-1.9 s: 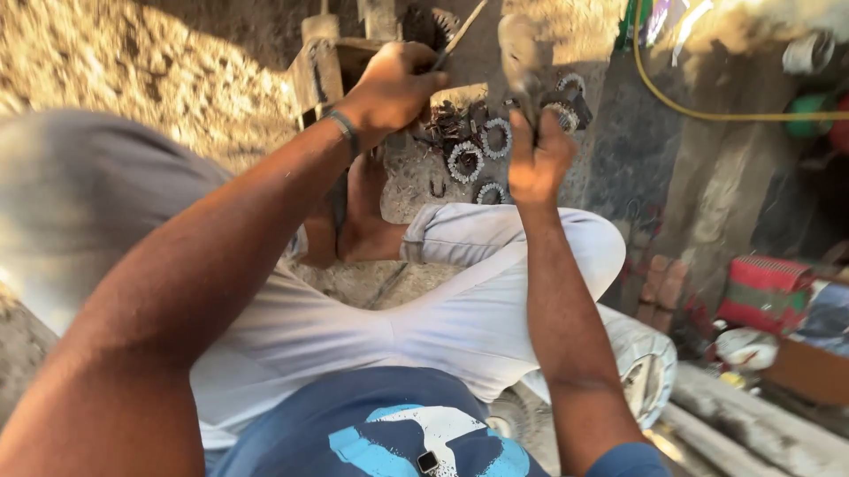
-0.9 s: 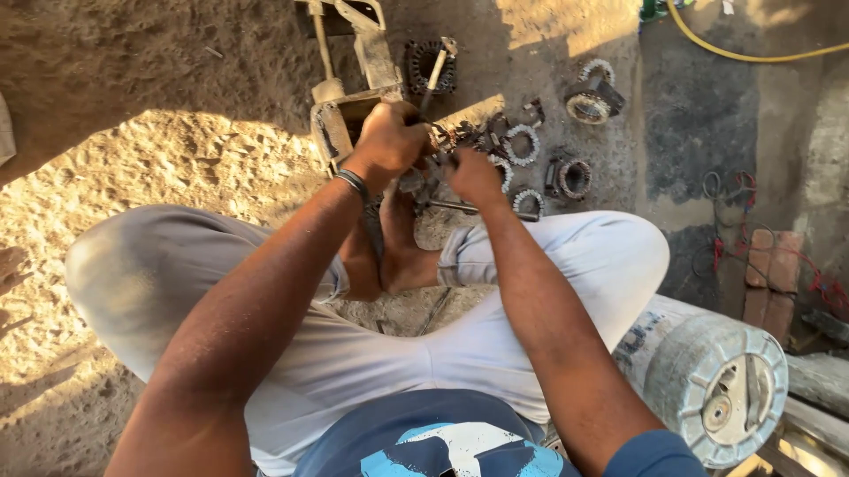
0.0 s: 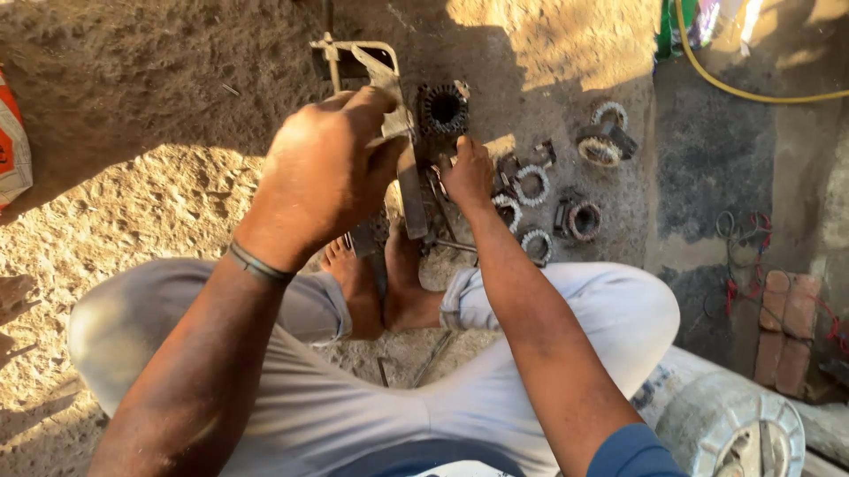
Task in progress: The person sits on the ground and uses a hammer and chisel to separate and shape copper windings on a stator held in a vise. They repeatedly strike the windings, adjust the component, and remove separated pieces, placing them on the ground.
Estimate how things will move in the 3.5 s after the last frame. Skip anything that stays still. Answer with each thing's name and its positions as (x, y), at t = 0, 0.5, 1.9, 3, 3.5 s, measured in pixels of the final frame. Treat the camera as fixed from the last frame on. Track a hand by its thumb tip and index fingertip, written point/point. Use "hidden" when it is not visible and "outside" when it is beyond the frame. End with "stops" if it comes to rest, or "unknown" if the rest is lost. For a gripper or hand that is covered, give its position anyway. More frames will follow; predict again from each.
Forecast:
square stator with copper windings: (443, 109) (443, 109) (385, 183) (387, 202) (402, 209)
left hand: (407, 146)/(395, 115) (389, 169)/(386, 160) (364, 125)/(352, 140) (409, 240)/(409, 147) (393, 223)/(453, 173)
right hand: (435, 150)/(455, 137) (408, 124)/(428, 104) (391, 226)/(396, 195) (509, 149)/(513, 141) (546, 155)/(557, 169)

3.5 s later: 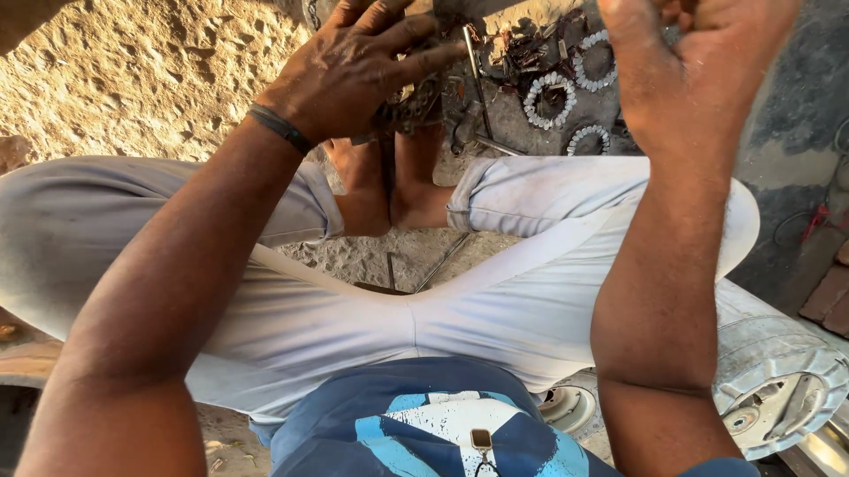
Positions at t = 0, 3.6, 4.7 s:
right hand: (612, 9)/(627, 35) (570, 108)/(571, 119) (497, 113)/(514, 109)

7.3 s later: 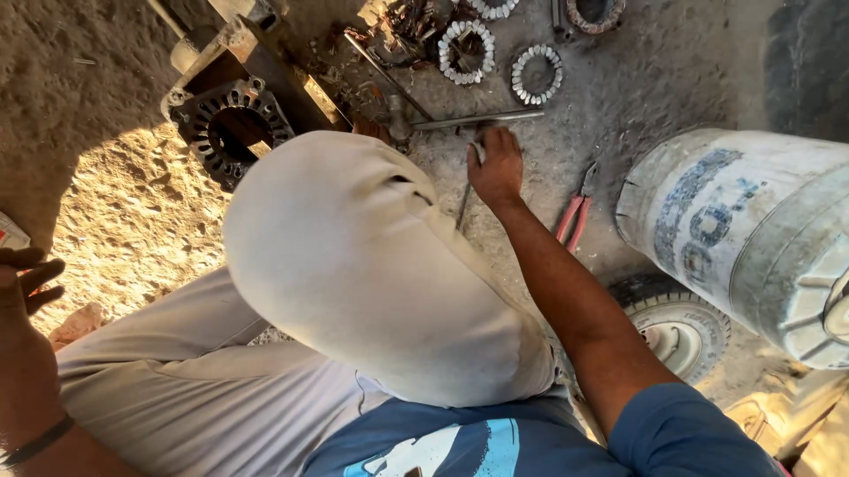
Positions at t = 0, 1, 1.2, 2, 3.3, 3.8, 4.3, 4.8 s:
ball-peen hammer: (448, 123) (727, 156) (705, 143) (250, 86) (270, 67) (270, 85) (269, 79) (279, 80)
short steel chisel: hidden (140, 59) (161, 58) (208, 89) (226, 81) hidden hidden hidden
left hand: outside/(31, 266) (168, 65)/(157, 66) (184, 68)/(169, 63) (220, 94)/(214, 76) (236, 89)/(224, 81) (239, 84)/(229, 74) (242, 84)/(232, 75) (246, 83)/(236, 78)
right hand: (464, 141)/(478, 131) (750, 41)/(750, 65) outside/(769, 35) (262, 137)/(293, 137) (273, 112)/(312, 124) (276, 121)/(319, 134) (279, 111)/(315, 130) (289, 105)/(326, 127)

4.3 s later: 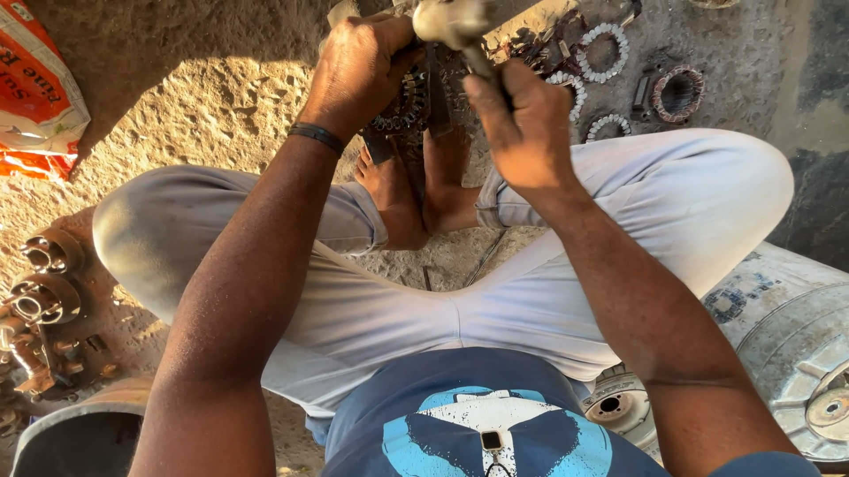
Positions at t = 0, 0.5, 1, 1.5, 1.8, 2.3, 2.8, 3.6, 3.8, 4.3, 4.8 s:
ball-peen hammer: (474, 53) (470, 58) (516, 36) (467, 85) (472, 81) (514, 47) (494, 60) (491, 81) (536, 53) (530, 29) (525, 35)
left hand: (418, 51)/(414, 41) (421, 51)/(414, 45) (427, 55)/(422, 43) (418, 69)/(422, 55) (417, 69)/(422, 53) (421, 46)/(412, 36) (431, 55)/(424, 46) (426, 50)/(427, 41) (423, 32)/(431, 29) (430, 38)/(442, 33) (435, 39)/(435, 26)
right hand: (472, 81)/(483, 108) (472, 80)/(484, 110) (504, 58)/(500, 90) (466, 105)/(476, 125) (465, 106)/(473, 126) (506, 73)/(501, 107) (485, 89)/(489, 125) (503, 77)/(500, 83) (513, 50)/(513, 82) (520, 35)/(518, 70) (526, 51)/(525, 77)

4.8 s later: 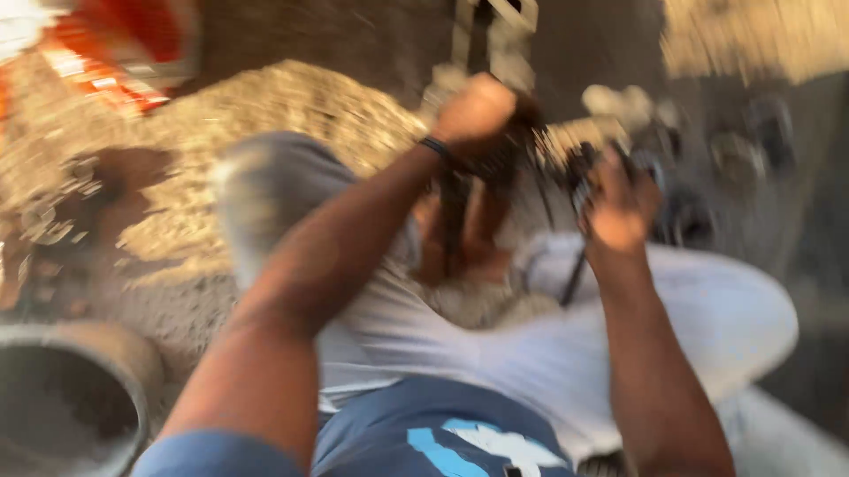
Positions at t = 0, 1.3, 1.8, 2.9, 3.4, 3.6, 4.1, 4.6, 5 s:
ball-peen hammer: (613, 143) (595, 156) (577, 168) (614, 164) (568, 169) (605, 156) (612, 147) (617, 158) (610, 161)
short steel chisel: hidden (524, 128) (519, 134) (516, 136) (515, 137) (518, 134) (541, 112) (541, 121) (536, 120)
left hand: (527, 121)/(530, 112) (528, 131)/(529, 121) (526, 137)/(522, 132) (515, 139)/(514, 132) (522, 141)/(521, 132) (522, 138)/(524, 129) (548, 111)/(550, 96) (547, 129)/(543, 118) (544, 127)/(536, 118)
right hand: (612, 155)/(600, 175) (584, 172)/(572, 200) (572, 178)/(563, 208) (596, 169)/(581, 196) (562, 178)/(554, 201) (587, 174)/(574, 195) (597, 151)/(594, 154) (605, 168)/(598, 197) (597, 168)/(591, 198)

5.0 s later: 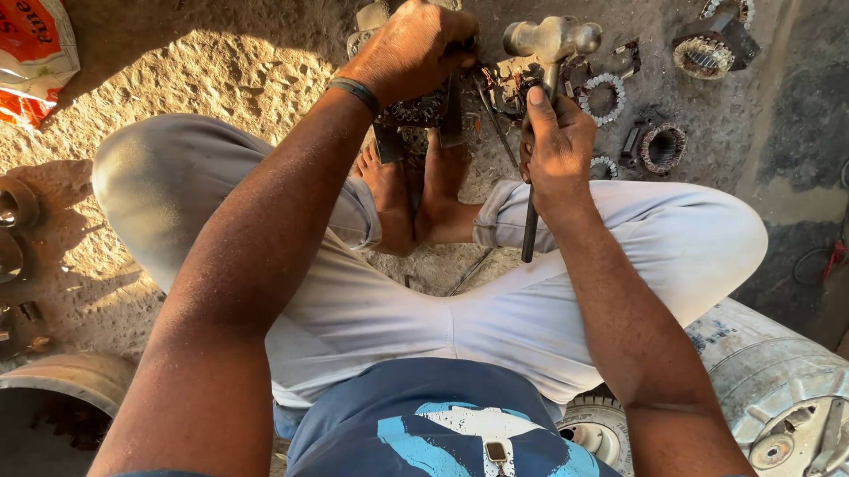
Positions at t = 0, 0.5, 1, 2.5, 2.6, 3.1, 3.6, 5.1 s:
ball-peen hammer: (549, 80) (543, 79) (547, 79) (543, 86) (534, 89) (549, 83) (542, 92) (570, 73)
short steel chisel: (464, 46) (466, 32) (468, 17) (474, 69) (473, 70) (476, 68) (472, 73) (468, 46)
left hand: (474, 53)/(463, 43) (436, 61)/(459, 57) (476, 32)/(478, 20) (475, 77)/(478, 68) (472, 79)/(476, 68) (480, 79)/(481, 65) (471, 80)/(469, 71) (485, 61)/(484, 49)
right hand: (536, 91)/(536, 127) (525, 92)/(530, 129) (528, 93)/(528, 128) (531, 105)/(529, 139) (521, 109)/(520, 141) (538, 98)/(535, 135) (528, 108)/(525, 140) (555, 87)/(553, 126)

